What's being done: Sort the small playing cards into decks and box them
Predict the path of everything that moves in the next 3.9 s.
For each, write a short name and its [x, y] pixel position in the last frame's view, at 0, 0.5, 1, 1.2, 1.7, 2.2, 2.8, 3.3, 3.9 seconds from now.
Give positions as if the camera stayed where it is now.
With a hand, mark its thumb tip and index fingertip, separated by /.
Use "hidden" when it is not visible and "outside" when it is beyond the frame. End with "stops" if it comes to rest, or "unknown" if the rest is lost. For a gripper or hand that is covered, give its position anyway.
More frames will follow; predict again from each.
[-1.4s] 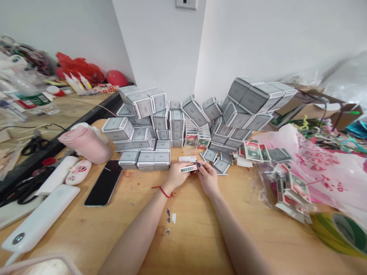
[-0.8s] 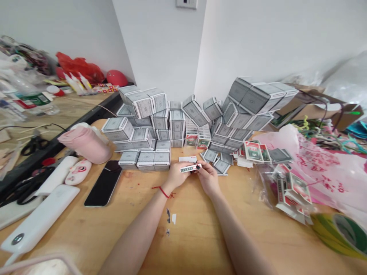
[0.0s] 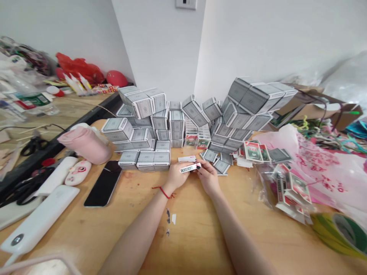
right hand: [199, 168]/[198, 162] [199, 168]/[198, 163] [201, 168]/[196, 163] [202, 167]/[198, 164] [204, 165]/[203, 166] [200, 165]/[200, 170] [200, 164]/[200, 169] [200, 165]/[200, 169] [204, 164]/[205, 167]

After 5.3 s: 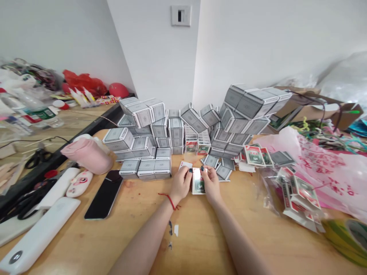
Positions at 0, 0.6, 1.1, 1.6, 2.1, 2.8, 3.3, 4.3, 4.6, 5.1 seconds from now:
red and green playing card box: [198, 182] [198, 182] [198, 182] [200, 181] [199, 182] [197, 176] [201, 174] [204, 171] [203, 174] [196, 182]
left hand: [190, 173]/[190, 178] [192, 173]/[189, 179] [191, 174]/[188, 179] [192, 172]/[191, 179] [193, 173]/[190, 180] [191, 171]/[190, 175] [190, 170]/[190, 175] [189, 174]/[189, 181] [187, 171]/[188, 177] [180, 167]/[185, 169]
right hand: [203, 170]/[203, 169] [202, 171]/[202, 170] [203, 171]/[203, 169] [205, 170]/[203, 169] [203, 170]/[201, 169] [195, 177]/[199, 163] [204, 172]/[198, 165] [207, 170]/[204, 166] [207, 169]/[204, 167] [199, 177]/[199, 173]

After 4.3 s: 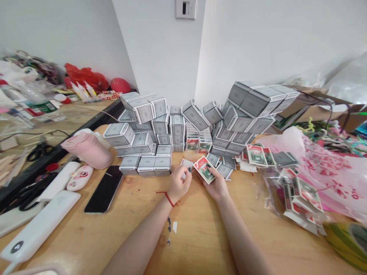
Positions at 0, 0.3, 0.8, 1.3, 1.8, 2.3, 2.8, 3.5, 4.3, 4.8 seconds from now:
red and green playing card box: [204, 170] [204, 173] [196, 180] [196, 181] [199, 179] [200, 179] [208, 172] [193, 183] [198, 183] [198, 178]
clear plastic wrapper piece: hidden hidden hidden hidden hidden [186, 171] [189, 174] [189, 170] [261, 154] hidden
left hand: [189, 172]/[189, 178] [187, 169]/[188, 175] [180, 165]/[185, 167] [181, 164]/[180, 172] [184, 167]/[183, 174] [186, 168]/[186, 174] [187, 167]/[189, 174] [189, 168]/[189, 165] [200, 191]/[205, 173] [199, 187]/[201, 168]
right hand: [207, 168]/[205, 164] [207, 167]/[205, 165] [199, 175]/[199, 171] [198, 175]/[201, 168] [201, 174]/[202, 166] [202, 172]/[204, 164] [214, 166]/[217, 163] [194, 175]/[195, 170] [262, 156]/[261, 156] unknown

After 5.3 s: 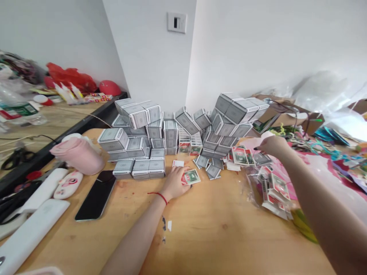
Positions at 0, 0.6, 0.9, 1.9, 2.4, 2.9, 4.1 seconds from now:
red and green playing card box: [190, 177] [191, 173] [191, 170] [194, 170] stops
left hand: [189, 185]/[191, 170] [191, 182]/[187, 165] [186, 173]/[182, 159] [184, 173]/[186, 163] [184, 173]/[185, 163] [184, 174]/[185, 164] [186, 175]/[186, 166]
right hand: [257, 144]/[262, 144] [205, 164]/[205, 162] [196, 170]/[194, 170] stops

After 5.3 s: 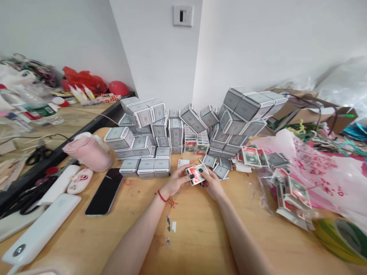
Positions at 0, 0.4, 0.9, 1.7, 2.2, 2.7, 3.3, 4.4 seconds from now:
left hand: [192, 177]/[194, 166] [192, 178]/[194, 168] [192, 175]/[193, 168] [195, 182]/[194, 163] [196, 180]/[196, 167] [198, 177]/[199, 176] [197, 179]/[199, 178] [195, 175]/[199, 174]
right hand: [202, 172]/[199, 171] [201, 172]/[199, 172] [198, 174]/[197, 173] [201, 171]/[201, 168] [203, 170]/[202, 168] [206, 169]/[205, 166] stops

